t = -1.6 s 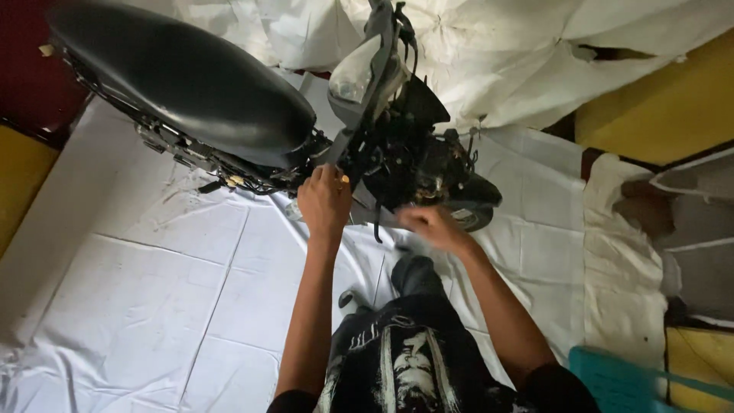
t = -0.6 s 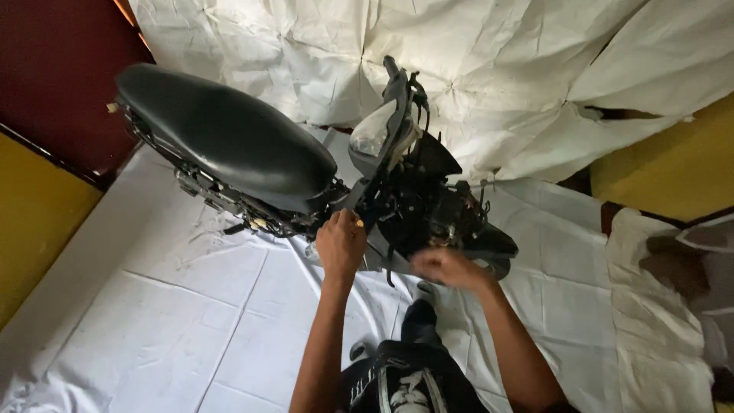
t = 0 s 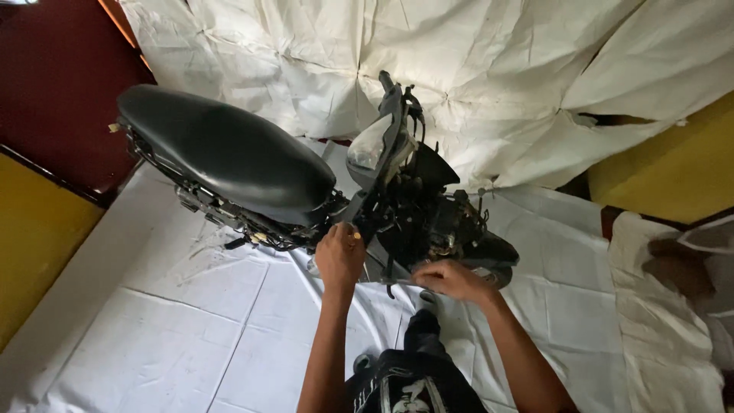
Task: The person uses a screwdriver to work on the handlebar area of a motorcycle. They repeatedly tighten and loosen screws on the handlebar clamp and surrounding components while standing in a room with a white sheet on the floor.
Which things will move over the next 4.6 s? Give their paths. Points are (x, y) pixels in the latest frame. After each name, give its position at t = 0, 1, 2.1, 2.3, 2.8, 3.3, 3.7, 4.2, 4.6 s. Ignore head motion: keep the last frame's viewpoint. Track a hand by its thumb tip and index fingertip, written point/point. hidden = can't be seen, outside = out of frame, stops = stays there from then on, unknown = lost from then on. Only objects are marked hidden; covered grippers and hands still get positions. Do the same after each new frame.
toothbrush with dark bristles: (405, 281) (408, 260) (405, 271) (405, 303) (404, 278) (406, 257) (401, 265) (410, 267) (415, 257)
small clear bottle with yellow tip: (356, 235) (352, 235) (353, 235) (355, 234) (356, 234) (355, 236) (352, 236) (353, 242) (352, 253)
right hand: (420, 281)/(414, 280) (422, 262)/(415, 260) (419, 279)/(418, 281) (418, 299)/(417, 302) (416, 282)/(411, 278) (419, 265)/(413, 261) (412, 276)/(408, 273) (418, 273)/(414, 269) (429, 265)/(423, 261)

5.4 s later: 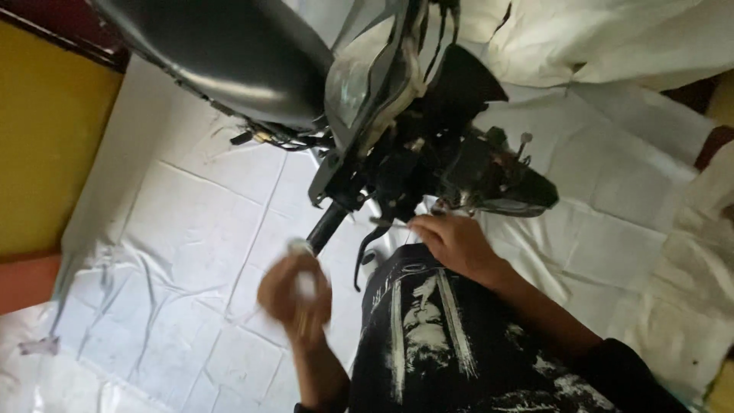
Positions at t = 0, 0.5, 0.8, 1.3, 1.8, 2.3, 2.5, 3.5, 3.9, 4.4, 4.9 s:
toothbrush with dark bristles: (398, 225) (398, 219) (411, 223) (407, 220) (392, 238) (416, 206) (407, 221) (432, 192) (438, 194) (424, 200) (415, 209)
small clear bottle with yellow tip: (305, 285) (293, 337) (316, 276) (328, 278) (331, 297) (329, 300) (328, 298) (335, 285) (330, 278) (333, 266) (347, 231)
left hand: (309, 257)/(313, 267) (314, 314)/(311, 293) (330, 275)/(304, 226) (323, 260)/(303, 222) (337, 295)/(330, 260) (330, 296)/(331, 268) (334, 298)/(335, 265) (340, 289)/(343, 258) (333, 274)/(342, 261) (352, 256)/(340, 233) (347, 232)/(358, 216)
right hand: (418, 229)/(411, 223) (413, 222)/(409, 215) (423, 226)/(419, 219) (427, 224)/(421, 222) (408, 242)/(402, 242) (433, 209)/(424, 211) (414, 240)/(413, 238) (448, 209)/(443, 210) (447, 210)/(443, 211) (439, 214)/(436, 215) (423, 227)/(423, 230)

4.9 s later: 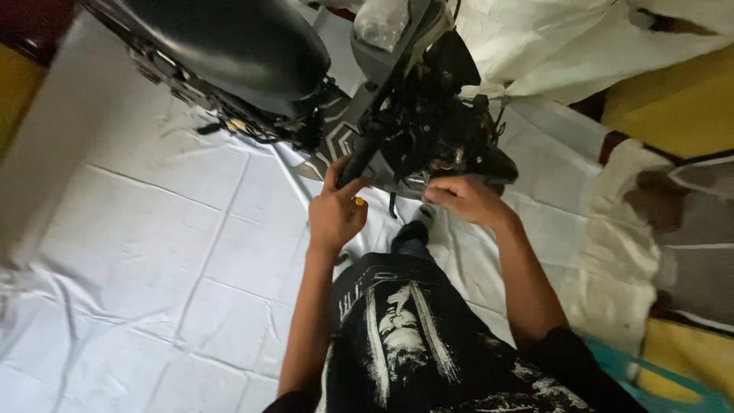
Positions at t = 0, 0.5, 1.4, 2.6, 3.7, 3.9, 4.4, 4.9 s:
left hand: (359, 204)/(370, 185) (354, 207)/(365, 193) (354, 207)/(357, 204) stops
right hand: (429, 196)/(427, 201) (432, 187)/(423, 190) (429, 200)/(422, 202) (422, 203)/(416, 207) (436, 185)/(432, 186) (429, 192)/(426, 194) (424, 198)/(417, 205) (431, 188)/(428, 191)

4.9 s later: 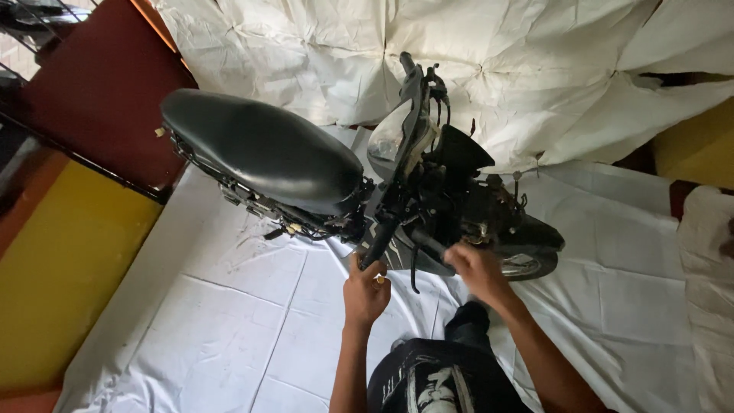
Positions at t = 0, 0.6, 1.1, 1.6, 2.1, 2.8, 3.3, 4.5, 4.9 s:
toothbrush with dark bristles: (437, 247) (441, 238) (436, 241) (432, 249) (439, 237) (441, 236) (437, 237) (450, 233) (448, 237)
right hand: (448, 258)/(447, 262) (455, 248)/(452, 250) (453, 247)/(448, 255) (444, 248)/(437, 257) (452, 242)/(446, 245) (452, 244)/(452, 244) (450, 246)/(449, 249) (461, 240)/(460, 244) (463, 240)/(462, 246)

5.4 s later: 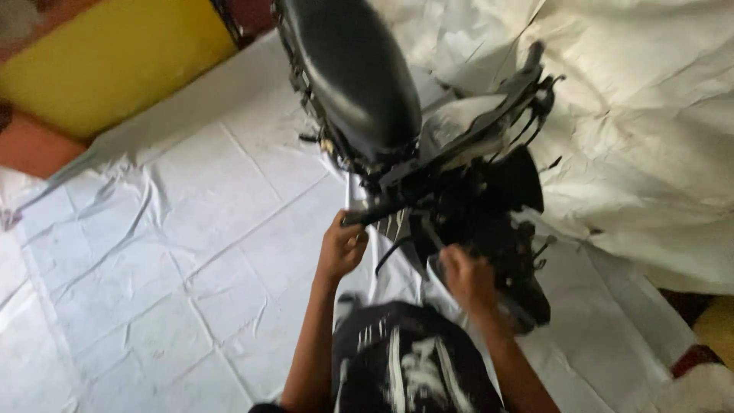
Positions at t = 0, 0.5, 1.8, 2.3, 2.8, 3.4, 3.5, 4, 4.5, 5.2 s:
toothbrush with dark bristles: (437, 241) (440, 235) (435, 237) (437, 246) (431, 239) (423, 246) (419, 249) (408, 256) (423, 238) (424, 231)
small clear bottle with yellow tip: (352, 241) (349, 238) (347, 245) (348, 244) (343, 262) (358, 287) (364, 288) hidden hidden (308, 253)
left hand: (363, 236)/(363, 241) (359, 237)/(364, 240) (358, 244)/(366, 247) (357, 243)/(367, 244) (348, 257)/(350, 243) (343, 263)/(362, 275) (344, 263)/(365, 277) (363, 277)/(378, 288) (363, 237)/(366, 238) (365, 214)/(349, 231)
right hand: (442, 256)/(443, 257) (445, 248)/(448, 251) (437, 251)/(443, 255) (440, 257)/(442, 267) (436, 254)/(436, 256) (425, 258)/(426, 260) (423, 260)/(424, 262) (418, 269)/(421, 270) (429, 250)/(434, 257) (432, 245)/(432, 247)

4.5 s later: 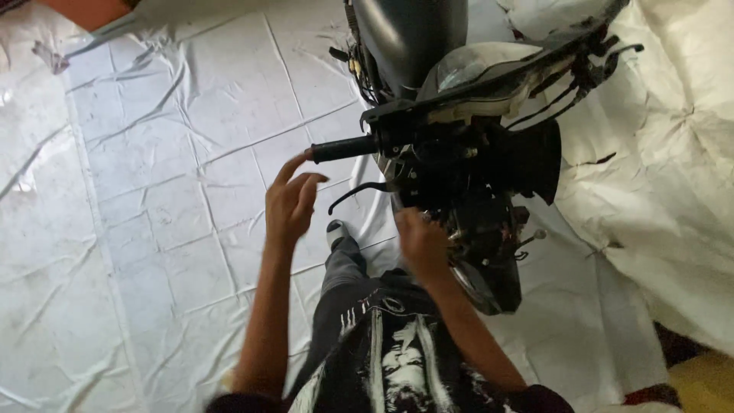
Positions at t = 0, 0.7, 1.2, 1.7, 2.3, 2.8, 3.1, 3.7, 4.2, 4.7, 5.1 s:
toothbrush with dark bristles: (398, 203) (402, 195) (382, 197) (385, 191) (398, 179) (389, 182) (536, 218) outside (703, 224) (622, 141) (601, 91)
small clear bottle with yellow tip: hidden (272, 179) (273, 174) (273, 171) (274, 171) (263, 178) (340, 189) (535, 215) hidden hidden hidden
left hand: (314, 180)/(325, 183) (343, 158)/(325, 170) (337, 152)/(322, 169) (336, 147)/(320, 164) (334, 143)/(320, 162) (317, 139)/(319, 156) (288, 204)/(308, 191) (552, 214)/(556, 231) (622, 168)/(612, 197) (587, 135)/(582, 155) (622, 115)/(611, 142)
right hand: (398, 217)/(403, 226) (405, 213)/(406, 215) (386, 211)/(389, 214) (381, 205)/(389, 207) (395, 197)/(402, 202) (393, 201)/(399, 204) (536, 235)/(535, 237) outside/(731, 290) (722, 238)/(700, 248) (641, 152)/(621, 165) (624, 99)/(604, 114)

